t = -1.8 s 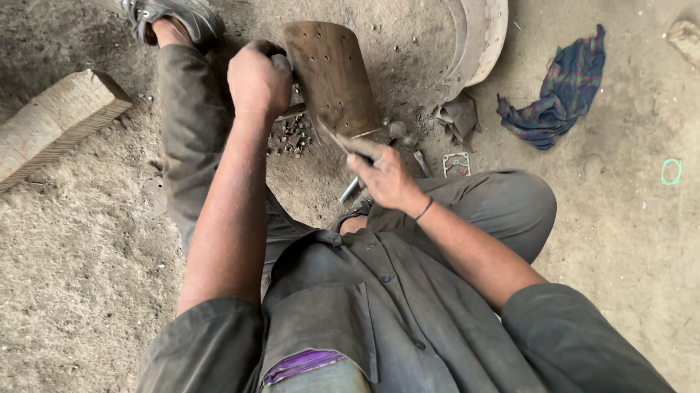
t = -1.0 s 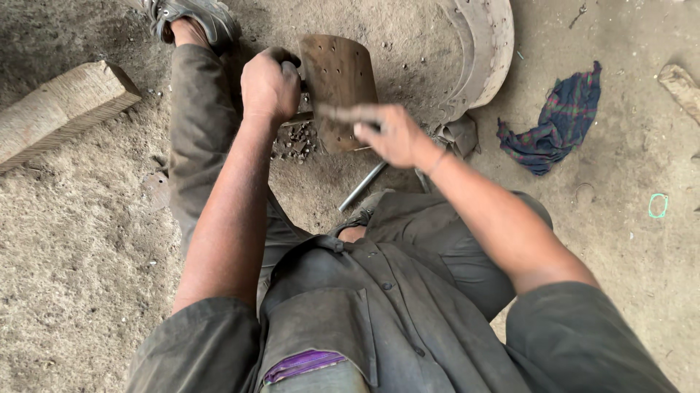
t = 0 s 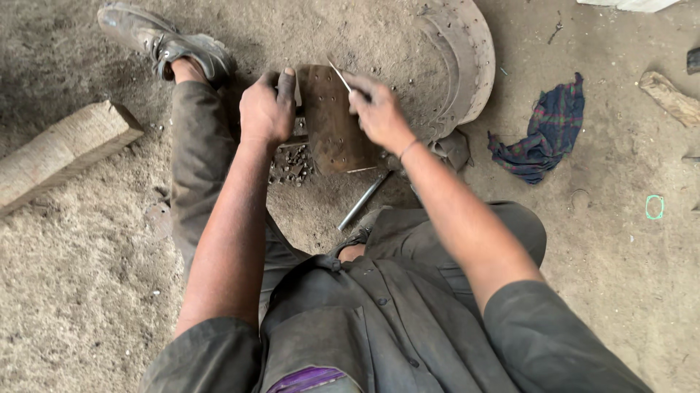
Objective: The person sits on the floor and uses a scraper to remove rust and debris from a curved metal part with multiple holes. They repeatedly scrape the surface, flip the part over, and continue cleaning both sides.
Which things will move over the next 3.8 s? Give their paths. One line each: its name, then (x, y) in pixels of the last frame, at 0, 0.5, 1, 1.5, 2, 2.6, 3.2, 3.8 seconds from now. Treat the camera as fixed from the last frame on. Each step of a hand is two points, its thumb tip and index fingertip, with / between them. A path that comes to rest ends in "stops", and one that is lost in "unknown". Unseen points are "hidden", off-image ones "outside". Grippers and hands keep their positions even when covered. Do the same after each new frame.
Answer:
curved rusty metal brake shoe with holes: (334, 120) (363, 105) (385, 101) (406, 100) (474, 109) (486, 122) (478, 144) (460, 162)
scraper blade with yellow-grey handle: (348, 86) (334, 108) (330, 89) (339, 98) (351, 102) (373, 144) (415, 124) (422, 119)
left hand: (288, 69)/(283, 82) (287, 75)/(293, 72) (290, 77)/(298, 70) (292, 79)/(299, 72) (284, 94)/(290, 88) (269, 116)/(280, 113) (334, 181)/(342, 181) (322, 123)/(339, 131)
right hand: (347, 90)/(338, 71) (340, 123)/(328, 106) (335, 100)/(326, 81) (343, 97)/(336, 78) (357, 108)/(348, 97) (379, 152)/(371, 141) (404, 131)/(396, 141) (412, 135)/(410, 129)

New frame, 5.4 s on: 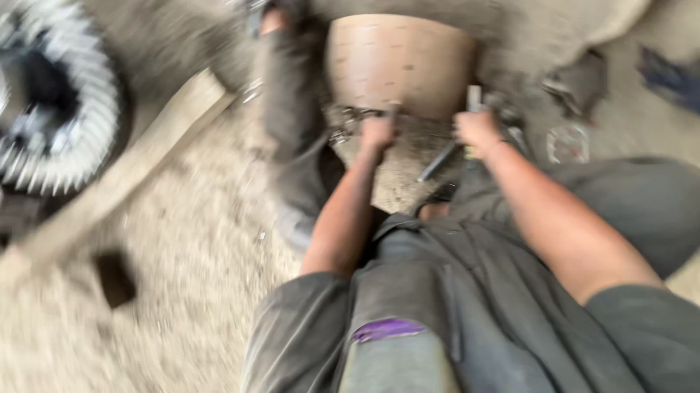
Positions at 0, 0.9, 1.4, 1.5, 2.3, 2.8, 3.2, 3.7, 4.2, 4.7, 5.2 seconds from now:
curved rusty metal brake shoe with holes: (399, 66) (246, 309) (246, 309) (246, 309) (246, 309) (246, 309) (246, 309) (376, 100) (349, 100) stops
scraper blade with yellow-grey handle: (475, 109) (498, 66) (505, 68) (514, 50) outside (387, 76) (430, 147) (431, 136) (429, 134) (408, 129) (369, 136)
left hand: (396, 106)/(395, 130) (258, 205)/(220, 191) (100, 316)/(85, 312) (49, 294)/(40, 287) (187, 189)/(192, 188) (217, 203)/(219, 207) (254, 87)/(249, 92) (348, 70)/(334, 80) (323, 58)/(297, 43) (306, 41)/(305, 31) (311, 43)/(310, 60)
right hand: (450, 115)/(454, 122) (486, 58)/(482, 31) (502, 49)/(500, 42) (511, 38)/(509, 24) outside (376, 90)/(375, 81) (416, 142)/(414, 148) (415, 125)/(415, 137) (423, 137)/(420, 124) (400, 138)/(393, 147) (374, 141)/(379, 158)

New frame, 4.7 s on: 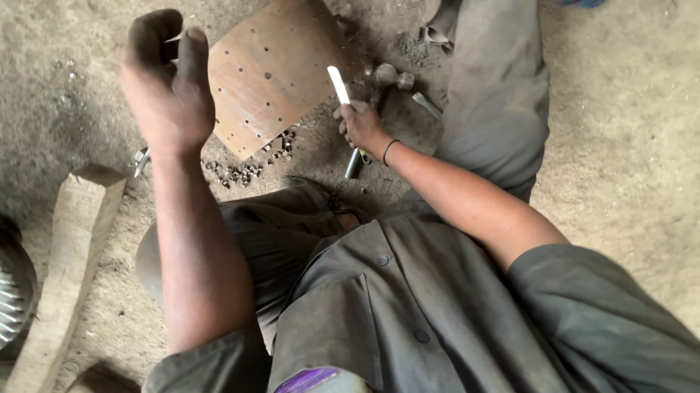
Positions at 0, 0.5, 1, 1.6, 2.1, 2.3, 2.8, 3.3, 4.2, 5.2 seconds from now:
scraper blade with yellow-grey handle: (346, 104) (305, 118) (309, 127) (307, 120) (309, 122) (302, 138) (310, 100) (312, 123) (300, 105) (310, 134)
left hand: (186, 31)/(183, 16) (194, 32)/(201, 53) (192, 41)/(194, 53) (195, 36)/(197, 54) (187, 39)/(190, 56) (192, 41)/(195, 58) (193, 40)/(197, 57) (193, 42)/(199, 47) (201, 40)/(210, 55) (207, 38)/(211, 42)
right hand: (339, 115)/(334, 125) (312, 123)/(321, 140) (312, 126)/(321, 139) (311, 133)/(319, 147) (322, 144)/(317, 114) (318, 146)/(296, 124) (318, 124)/(299, 108) (321, 132)/(302, 116) (312, 125)/(288, 110) (314, 134)/(297, 120)

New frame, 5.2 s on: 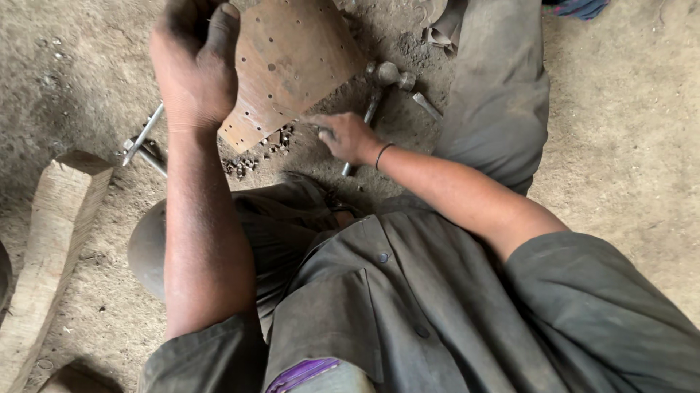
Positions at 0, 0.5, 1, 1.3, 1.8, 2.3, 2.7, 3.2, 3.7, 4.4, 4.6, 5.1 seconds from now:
scraper blade with yellow-grey handle: (314, 121) (315, 92) (310, 86) (313, 87) (298, 111) (292, 102) (286, 101) (300, 65) (276, 38) (265, 63) (273, 33) (307, 85)
left hand: (224, 5)/(227, 10) (231, 1)/(235, 15) (235, 0)/(237, 11) (231, 2)/(230, 17) (219, 5)/(223, 11) (221, 3)/(224, 18) outside/(222, 11) outside/(224, 10) outside/(236, 5) outside outside outside
right hand: (318, 122)/(301, 106) (329, 106)/(313, 89) (320, 107)/(301, 91) (313, 102)/(294, 92) (321, 124)/(301, 114) (311, 96)/(293, 96) (310, 91)/(285, 91) (300, 80)/(284, 66) (294, 61)/(266, 42) (290, 58)/(257, 46) (295, 59)/(268, 34) (320, 88)/(297, 67)

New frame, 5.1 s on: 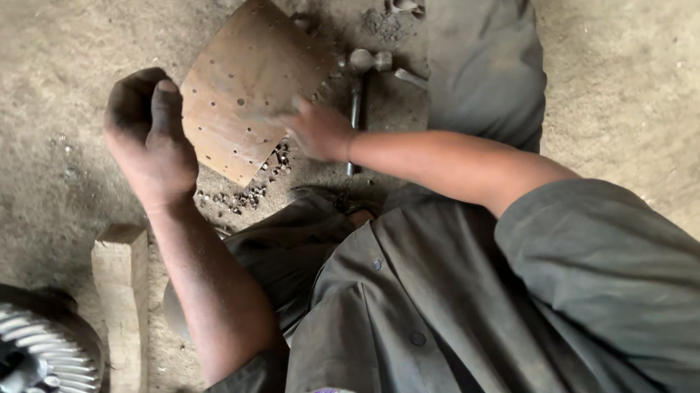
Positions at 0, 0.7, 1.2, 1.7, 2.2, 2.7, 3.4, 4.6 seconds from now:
curved rusty metal brake shoe with holes: (252, 93) (252, 93) (252, 93) (261, 97) (285, 105) (302, 113) (306, 117) (262, 120)
scraper blade with yellow-grey handle: (276, 120) (328, 95) (331, 83) (329, 78) (330, 106) (347, 114) (346, 113) (276, 190)
left hand: (165, 88)/(166, 75) (187, 81)/(189, 77) (201, 83)/(202, 78) (255, 110)/(193, 70) (298, 130)/(229, 105) (296, 121)/(265, 117) (301, 112)/(279, 120) (143, 131)/(166, 116)
right hand: (289, 118)/(261, 108) (338, 98)/(328, 80) (341, 94)/(330, 79) (338, 98)/(328, 83) (337, 118)/(333, 104) (341, 129)/(343, 113) (338, 119)/(343, 120) (289, 180)/(294, 164)

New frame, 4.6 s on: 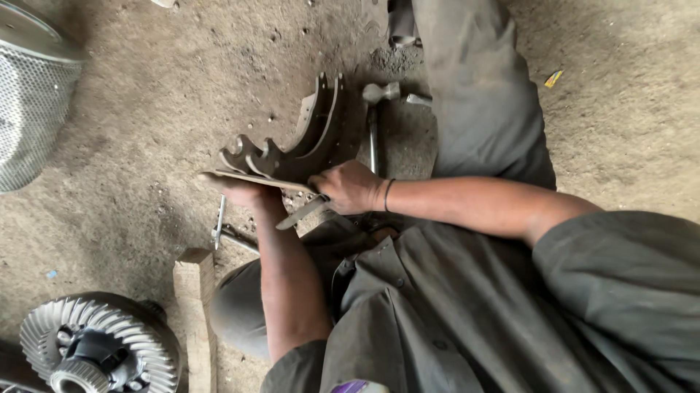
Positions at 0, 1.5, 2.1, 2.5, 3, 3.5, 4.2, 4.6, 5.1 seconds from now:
curved rusty metal brake shoe with holes: (295, 147) (302, 151) (308, 148) (311, 148) (316, 152) (315, 152) (312, 151) (305, 151) (334, 135)
scraper blade with yellow-grey handle: (308, 209) (369, 124) (365, 105) (367, 86) (365, 138) (368, 110) (356, 124) (360, 88) (374, 41)
left hand: (199, 168)/(217, 153) (239, 179)/(248, 176) (256, 196)/(250, 185) (258, 194)/(256, 184) (253, 192)/(254, 183) (258, 197)/(258, 188) (254, 196)/(255, 185) (249, 193)/(247, 182) (265, 189)/(266, 183)
right hand: (320, 199)/(323, 184) (380, 134)/(382, 133) (372, 123)/(382, 128) (377, 123)/(382, 117) (377, 140)/(382, 139) (383, 144)/(388, 141) (368, 138)/(373, 134) (347, 104)/(358, 105) (374, 62)/(385, 57)

